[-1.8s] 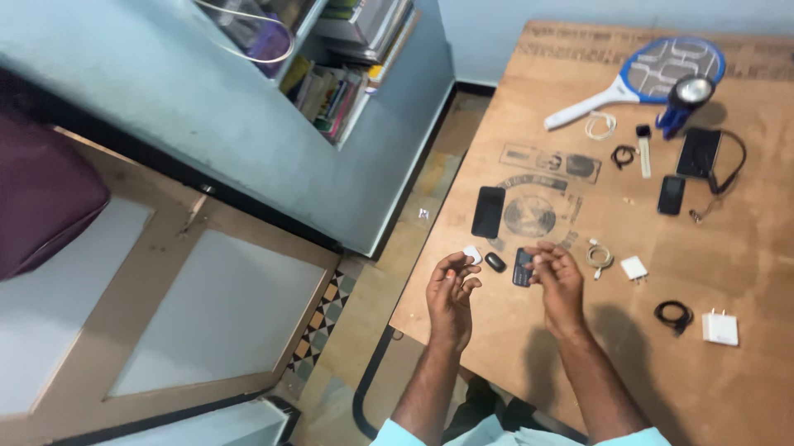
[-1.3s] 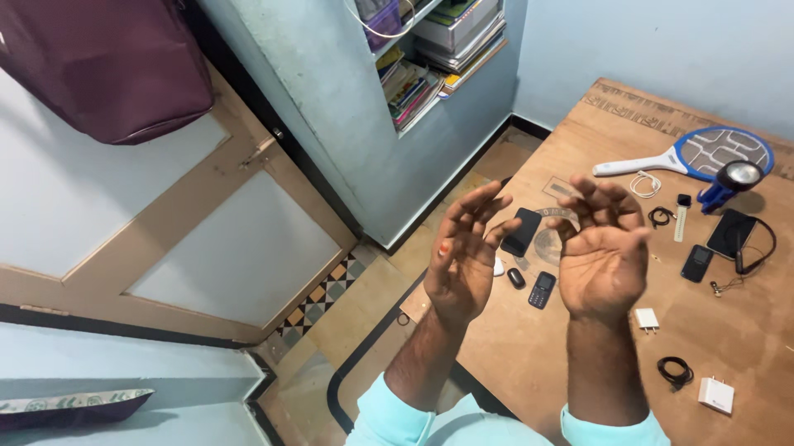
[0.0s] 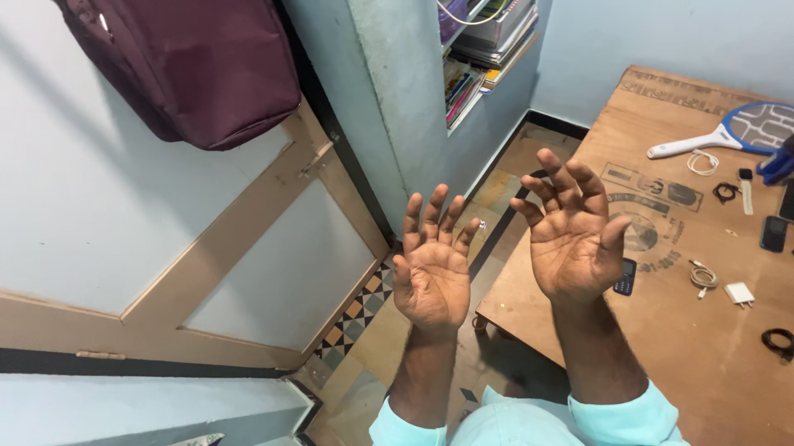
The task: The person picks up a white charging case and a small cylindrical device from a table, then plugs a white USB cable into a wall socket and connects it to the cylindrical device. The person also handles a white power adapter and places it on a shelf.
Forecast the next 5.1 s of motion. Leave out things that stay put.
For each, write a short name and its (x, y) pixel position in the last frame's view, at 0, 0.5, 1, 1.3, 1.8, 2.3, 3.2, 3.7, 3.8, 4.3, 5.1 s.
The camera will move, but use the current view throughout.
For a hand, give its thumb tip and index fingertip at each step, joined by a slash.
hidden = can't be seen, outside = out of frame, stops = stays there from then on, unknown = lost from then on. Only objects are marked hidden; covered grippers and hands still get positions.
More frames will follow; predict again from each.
left hand: (396, 258)/(418, 193) (385, 194)/(403, 143) (427, 141)/(446, 102) (441, 121)/(463, 85) (417, 98)/(445, 68) (338, 59)/(374, 30) (306, 57)/(342, 36) (301, 56)/(337, 34) (298, 54)/(333, 32) (325, 16)/outside outside
right hand: (630, 218)/(574, 169) (576, 147)/(528, 113) (596, 106)/(554, 80) (609, 96)/(575, 65) (568, 77)/(544, 49) (464, 42)/(454, 16) (402, 54)/(405, 31) (403, 47)/(407, 22) (404, 42)/(408, 17) (441, 1)/outside outside

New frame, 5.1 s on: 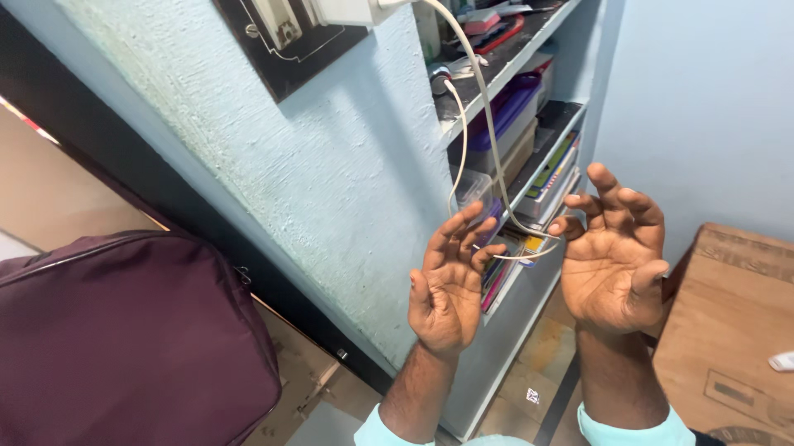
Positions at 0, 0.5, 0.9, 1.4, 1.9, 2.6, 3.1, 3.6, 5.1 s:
small blue cylindrical speaker: (440, 82) (440, 82) (440, 82) (440, 82) (440, 82) (440, 82) (440, 82) (440, 82) (446, 248)
long white USB cable: (531, 233) (531, 233) (531, 233) (531, 233) (531, 233) (531, 233) (531, 233) (531, 233) (606, 291)
left hand: (410, 273)/(459, 215) (400, 292)/(413, 217) (367, 320)/(345, 234) (330, 320)/(292, 238) (334, 308)/(292, 223) (349, 311)/(309, 224) (372, 291)/(335, 211) (454, 218)/(430, 154) (446, 258)/(441, 232)
right hand: (663, 271)/(624, 201) (544, 245)/(535, 159) (365, 175)/(369, 71) (293, 119)/(268, 5) (286, 100)/outside (303, 90)/outside (336, 67)/(334, 22) outside (474, 241)/(479, 227)

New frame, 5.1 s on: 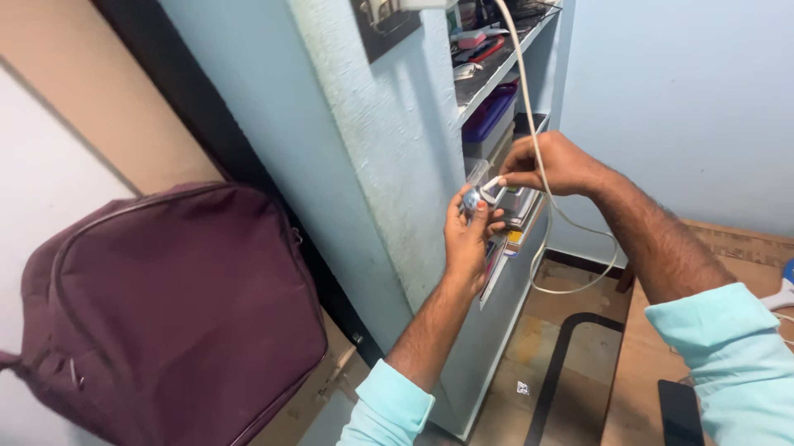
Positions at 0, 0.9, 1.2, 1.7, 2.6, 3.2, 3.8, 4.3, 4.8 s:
small blue cylindrical speaker: (476, 199) (456, 281) (477, 285) (492, 272) (474, 277) (465, 315) (580, 386) outside outside
long white USB cable: (602, 235) (539, 246) (533, 233) (557, 235) (511, 300) (516, 315) (499, 273) stops
left hand: (481, 202)/(470, 187) (472, 291)/(451, 265) (506, 291)/(470, 271) (518, 284)/(486, 259) (495, 289)/(469, 262) (490, 327)/(468, 293) (594, 406)/(577, 357) outside outside
right hand: (505, 185)/(507, 175) (490, 291)/(494, 283) (499, 280)/(502, 273) (510, 267)/(508, 256) (516, 275)/(510, 279) (517, 316)/(518, 333) (596, 401)/(600, 372) outside outside

